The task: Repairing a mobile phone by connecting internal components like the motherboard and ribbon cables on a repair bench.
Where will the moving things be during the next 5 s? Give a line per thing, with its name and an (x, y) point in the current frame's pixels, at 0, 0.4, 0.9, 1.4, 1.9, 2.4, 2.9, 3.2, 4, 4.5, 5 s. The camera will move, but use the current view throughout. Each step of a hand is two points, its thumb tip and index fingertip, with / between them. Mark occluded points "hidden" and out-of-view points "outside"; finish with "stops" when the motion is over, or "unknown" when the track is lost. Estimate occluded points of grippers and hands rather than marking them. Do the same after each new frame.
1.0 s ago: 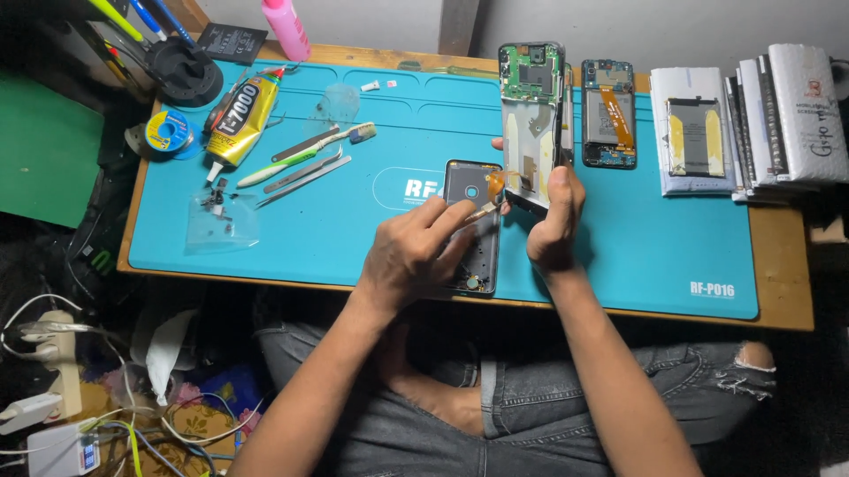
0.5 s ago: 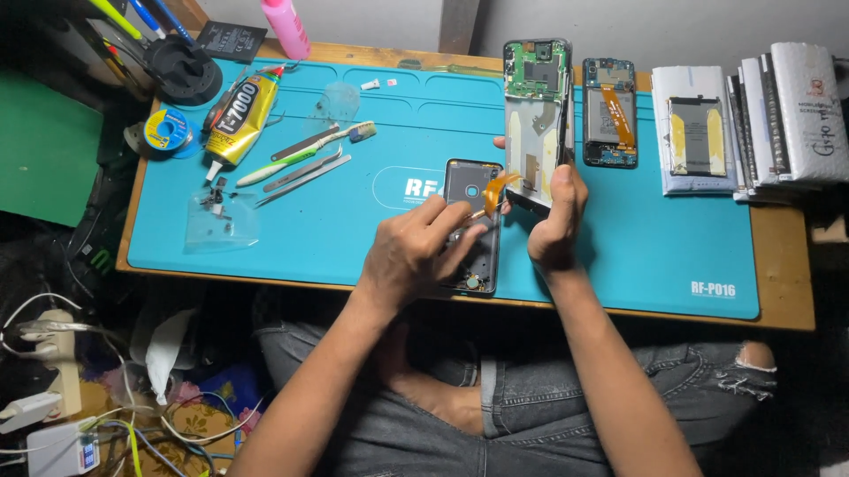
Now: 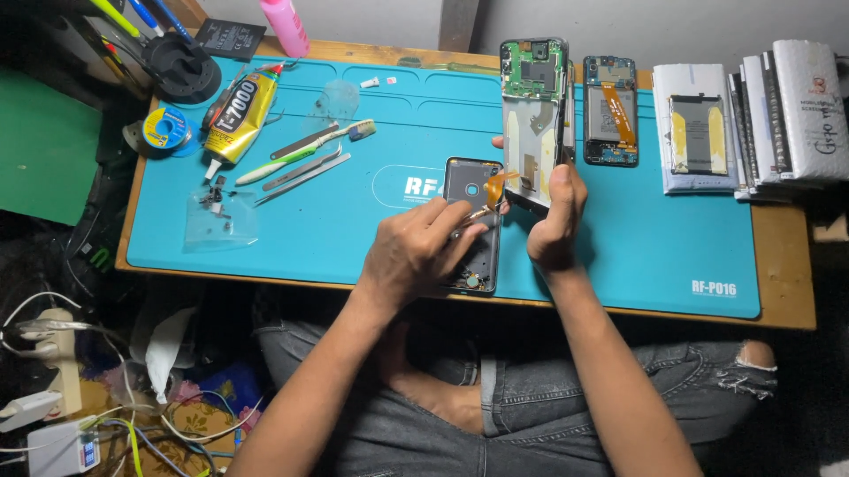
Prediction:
opened phone with green motherboard: (535, 126) (576, 115) (566, 116) (565, 114) (559, 118) (555, 120) (554, 118) (559, 121) (559, 125) (548, 127) (544, 129)
brown-handled metal blade tool: (470, 221) hidden hidden hidden (339, 139) (298, 162) stops
small black phone speaker cover: (527, 203) (555, 191) (549, 195) (548, 195) (545, 195) (541, 201) (539, 199) (538, 198) (540, 201) (537, 203) (504, 183)
left hand: (471, 217)/(466, 217) (452, 203)/(474, 166) (463, 212)/(463, 204) (447, 204)/(458, 177) (336, 153)/(344, 133) (483, 200)/(485, 192) (559, 210)/(569, 197) (531, 212)/(540, 197) (517, 207)/(521, 195) (514, 214)/(512, 199) (481, 212)/(478, 209)
right hand: (565, 164)/(519, 132) (617, 144)/(558, 111) (608, 144)/(549, 108) (606, 144)/(546, 110) (605, 142)/(539, 114) (599, 149)/(537, 123) (594, 146)/(539, 105) (595, 148)/(555, 103) (596, 142)/(556, 108) (588, 151)/(560, 108) (586, 150)/(545, 115)

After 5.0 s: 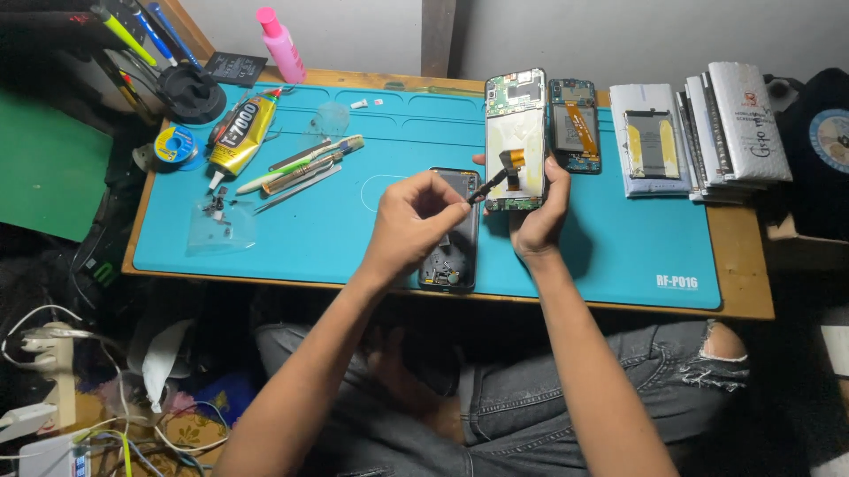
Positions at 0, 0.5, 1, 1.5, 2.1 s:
opened phone with green motherboard: (516, 139) (517, 136) (523, 133) (530, 135) (530, 117)
small black phone speaker cover: (486, 189) (439, 215) (422, 216) stops
left hand: (462, 211)/(459, 208) (418, 216)/(419, 206) (530, 200)/(533, 195) (530, 202)/(525, 196) (535, 190)/(533, 176)
right hand: (553, 155)/(517, 127) (554, 153)/(511, 135) (555, 144)/(527, 115) (555, 156)/(544, 119) (556, 147)/(539, 110)

